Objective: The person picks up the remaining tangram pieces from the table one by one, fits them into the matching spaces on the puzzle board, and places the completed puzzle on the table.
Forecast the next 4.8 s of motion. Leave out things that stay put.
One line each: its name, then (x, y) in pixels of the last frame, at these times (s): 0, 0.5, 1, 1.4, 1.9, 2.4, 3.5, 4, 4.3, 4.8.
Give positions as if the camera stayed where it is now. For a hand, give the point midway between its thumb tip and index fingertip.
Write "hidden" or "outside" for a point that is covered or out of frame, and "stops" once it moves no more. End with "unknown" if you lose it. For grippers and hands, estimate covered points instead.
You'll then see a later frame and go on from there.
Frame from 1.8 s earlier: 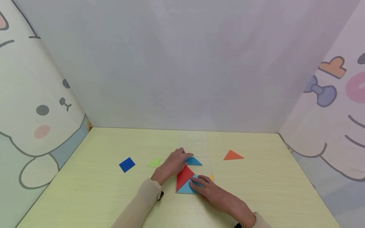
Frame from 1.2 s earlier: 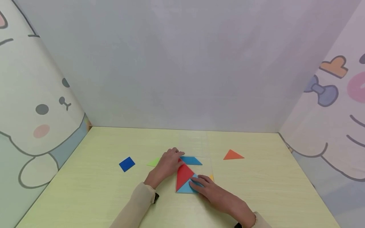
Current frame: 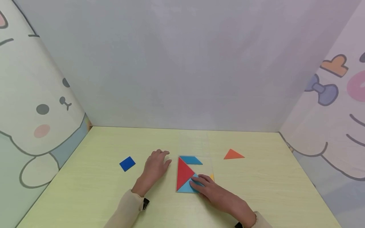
left hand: (169, 160) (162, 159) (153, 160) (147, 160) (140, 161) (134, 163) (126, 163) (125, 163) (126, 162) (128, 162)

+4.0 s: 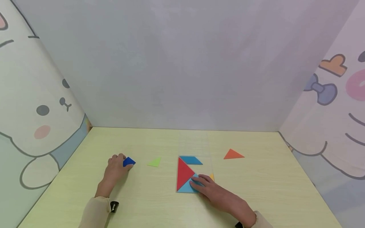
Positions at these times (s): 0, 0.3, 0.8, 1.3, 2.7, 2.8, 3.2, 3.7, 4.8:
dark blue square tangram piece: (129, 163) (129, 162) (129, 163) (129, 164) (136, 161) (138, 161) (143, 160) (149, 159) (165, 159)
left hand: (126, 164) (126, 162) (128, 162) (126, 161) (134, 159) (136, 158) (141, 157) (148, 156) (165, 156)

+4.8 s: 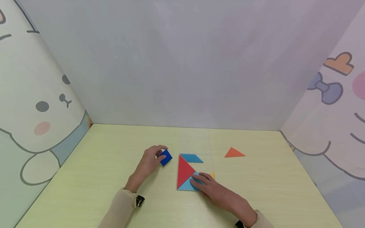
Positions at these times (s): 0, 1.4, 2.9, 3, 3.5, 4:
dark blue square tangram piece: (165, 158) (179, 160) (188, 161) (188, 161) (192, 161) (196, 162)
left hand: (165, 155) (180, 157) (189, 158) (190, 158) (193, 159) (197, 159)

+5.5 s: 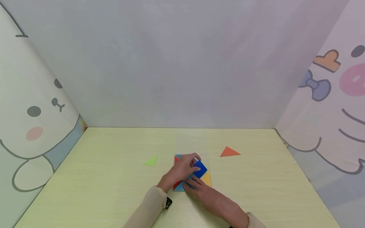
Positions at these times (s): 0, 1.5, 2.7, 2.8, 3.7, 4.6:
left hand: (201, 167) (201, 168) (201, 171) (201, 171) (194, 165) (183, 162)

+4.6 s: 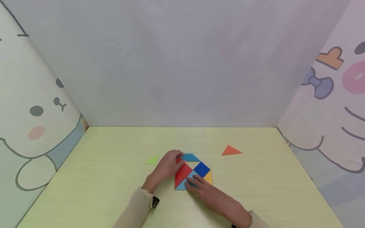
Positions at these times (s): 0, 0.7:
left hand: (185, 161) (176, 161)

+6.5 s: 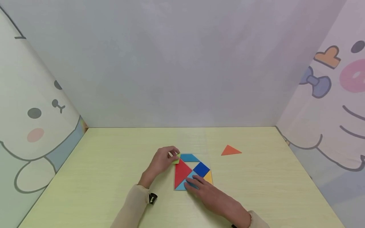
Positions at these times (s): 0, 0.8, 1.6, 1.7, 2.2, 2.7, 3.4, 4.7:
small lime green triangle tangram piece: (176, 160) (184, 161) (189, 162) (190, 162) (192, 164) stops
left hand: (179, 158) (187, 160) (192, 162) (193, 162) (194, 164) (194, 164) stops

